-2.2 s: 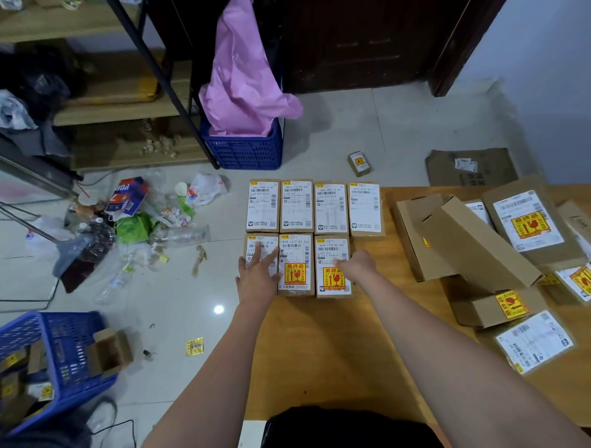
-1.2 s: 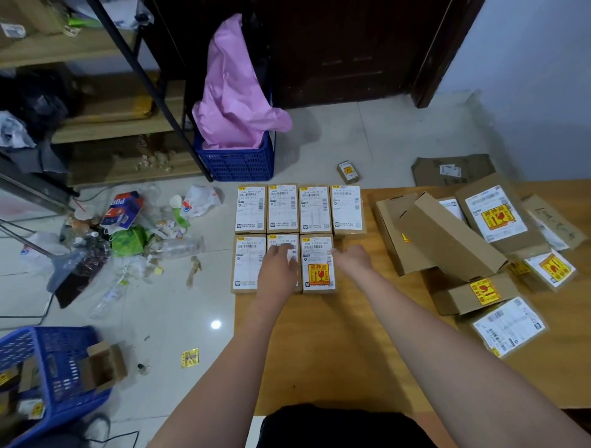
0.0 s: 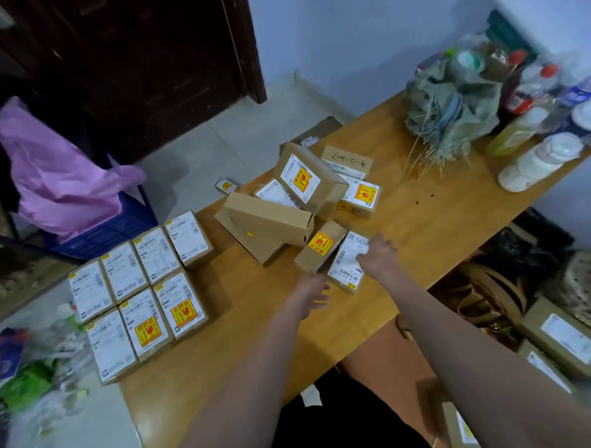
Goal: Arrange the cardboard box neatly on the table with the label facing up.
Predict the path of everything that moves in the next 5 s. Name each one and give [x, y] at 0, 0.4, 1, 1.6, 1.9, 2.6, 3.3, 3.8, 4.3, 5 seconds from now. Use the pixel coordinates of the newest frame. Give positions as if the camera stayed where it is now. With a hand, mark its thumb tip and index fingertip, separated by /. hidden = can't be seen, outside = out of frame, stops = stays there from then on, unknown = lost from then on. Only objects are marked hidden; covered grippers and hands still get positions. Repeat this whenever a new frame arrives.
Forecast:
small box with white shipping label: [351, 261] [349, 273] [308, 306] [248, 293] [231, 294] [225, 279] [218, 281] [211, 282] stops
left hand: [326, 277]/[326, 279] [334, 289]/[331, 284] [289, 306]/[283, 290] [198, 310]/[192, 297] [155, 342]/[144, 327] [125, 344]/[96, 335] [125, 343]/[98, 332] [140, 316]/[120, 305] [228, 289]/[219, 276] [312, 273]/[292, 255]
right hand: [360, 258]/[372, 247] [358, 243]/[368, 240] [319, 319]/[330, 315] [242, 292]/[248, 288] [226, 292]/[235, 289] [221, 275]/[228, 271] [213, 276]/[222, 273] [210, 266]/[225, 262] [256, 266]/[262, 269] [345, 255]/[335, 219]

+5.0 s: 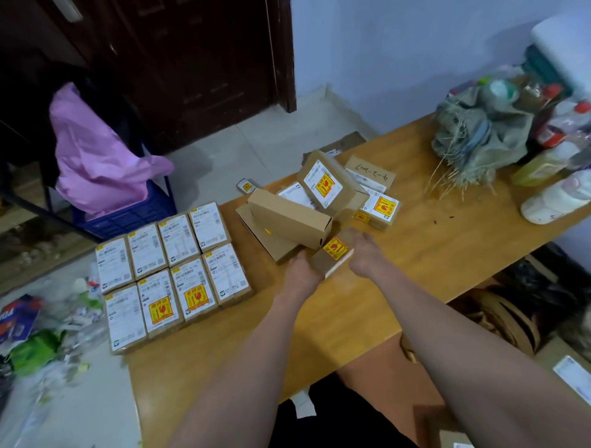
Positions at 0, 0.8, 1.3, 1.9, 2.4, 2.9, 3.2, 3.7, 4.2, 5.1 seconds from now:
small labeled box with fragile sticker on its side: [333, 254] [323, 280] [289, 301] [240, 348] [185, 372] [157, 390] [146, 384] [144, 379] [138, 373] [138, 373]
left hand: [324, 275]/[307, 255] [315, 301]/[306, 273] [277, 304]/[264, 286] [213, 331]/[216, 327] [155, 374]/[155, 371] [134, 394]/[132, 387] [122, 389]/[122, 381] [120, 382]/[121, 375] [86, 379]/[89, 373] [284, 278]/[287, 280]
right hand: [359, 262]/[352, 227] [345, 277]/[330, 252] [303, 297]/[298, 274] [240, 342]/[247, 319] [182, 374]/[204, 344] [162, 386]/[175, 375] [152, 380]/[161, 372] [152, 374]/[159, 367] [164, 351]/[179, 345] [313, 284]/[307, 284]

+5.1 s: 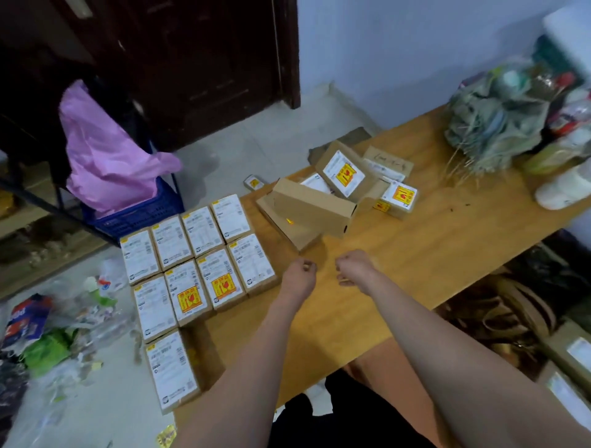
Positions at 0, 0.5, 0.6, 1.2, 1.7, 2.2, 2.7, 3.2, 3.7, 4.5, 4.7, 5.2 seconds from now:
small labeled box with handwriting: [387, 164] [387, 164] [387, 164] [384, 163] [379, 165] [396, 157] [372, 133] [289, 202] [226, 276] [219, 348] [219, 347] [214, 346]
left hand: [313, 264]/[314, 266] [365, 240]/[366, 246] [370, 235]/[372, 242] [389, 207]/[391, 211] [390, 210]/[392, 213] [390, 210]/[396, 212] [364, 166]/[373, 161] [280, 201]/[263, 195] [208, 282]/[197, 278] [170, 365]/[147, 358] [169, 375]/[144, 363] [172, 375]/[151, 360]
right hand: [341, 269]/[335, 270] [385, 237]/[381, 239] [389, 227]/[386, 232] [400, 179]/[409, 162] [394, 184]/[402, 156] [409, 172]/[420, 154] [387, 133]/[394, 133] [304, 215]/[290, 209] [224, 277]/[226, 273] [216, 347]/[227, 342] [219, 344]/[227, 341] [216, 342]/[223, 341]

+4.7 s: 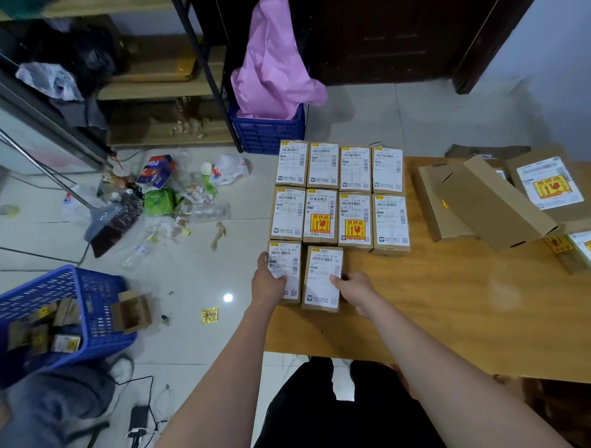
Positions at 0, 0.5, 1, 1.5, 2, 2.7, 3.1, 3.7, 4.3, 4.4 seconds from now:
small box with fragile sticker on white label: [576, 249] [576, 249] [576, 249] [576, 249] [576, 249] [578, 231] [580, 262] [499, 293] [424, 292] [410, 292]
left hand: [283, 275]/[266, 253] [284, 276]/[270, 254] [283, 259]/[261, 247] [388, 228]/[382, 219] [505, 272]/[496, 281] [555, 267]/[556, 272] [557, 270]/[569, 276] [506, 289]/[499, 284] [409, 277]/[411, 279] [389, 273]/[391, 275]
right hand: [332, 277]/[334, 278] [330, 273]/[332, 275] [335, 264]/[338, 268] [419, 245]/[422, 252] [550, 276]/[552, 277] [570, 255]/outside [560, 276]/outside [488, 292]/[494, 291] [427, 299]/[430, 299] [414, 298]/[416, 298]

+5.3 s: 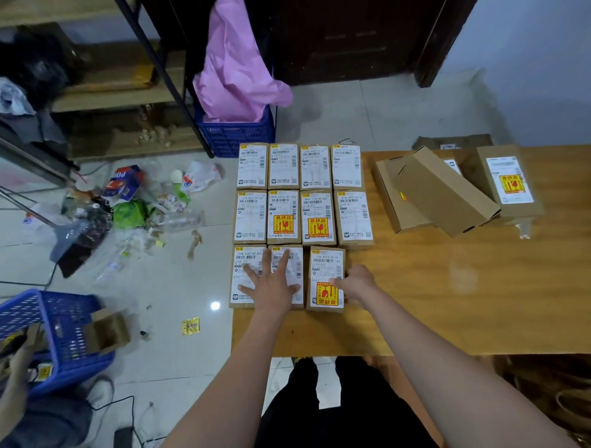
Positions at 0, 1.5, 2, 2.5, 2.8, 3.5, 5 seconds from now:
long plain cardboard box: [446, 191] [468, 217] [501, 241] stops
small box with white shipping label: [452, 167] [452, 167] [452, 167] [456, 180] [450, 177] [455, 156] [374, 279]
left hand: [297, 284]/[285, 249] [451, 212]/[431, 176] [461, 241]/[458, 211] [460, 211]/[455, 196] [460, 194]/[460, 186] [465, 177]/[448, 169] [327, 283]/[324, 257]
right hand: [330, 282]/[339, 279] [485, 223]/[492, 209] [532, 237]/[518, 225] [491, 188]/[488, 186] [469, 190]/[463, 188] [470, 163]/[482, 146] [375, 276]/[379, 274]

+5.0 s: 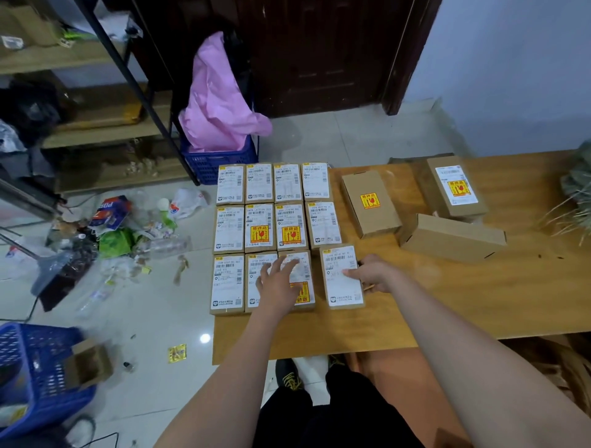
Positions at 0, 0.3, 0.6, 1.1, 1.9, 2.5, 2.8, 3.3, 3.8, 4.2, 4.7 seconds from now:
flat cardboard box with fragile stickers: [370, 202] [370, 202] [370, 202] [370, 202] [371, 202] [367, 205] [370, 190] [373, 168] [359, 173] [371, 174] [372, 180]
left hand: [299, 283]/[296, 260] [291, 299]/[290, 265] [291, 299]/[291, 264] [302, 266]/[299, 244] [366, 193]/[356, 188] [368, 193]/[359, 197] [378, 175]/[356, 180] [378, 162]/[363, 156] [346, 167]/[342, 178] [360, 173]/[355, 181] [332, 192]/[325, 170]
right hand: [343, 273]/[347, 273] [338, 277]/[343, 276] [337, 275]/[340, 274] [343, 248]/[358, 248] [385, 185]/[396, 182] [376, 195]/[378, 193] [376, 173]/[384, 177] [399, 140]/[395, 156] [389, 163]/[393, 169] [396, 162]/[399, 169] [397, 171]/[403, 177]

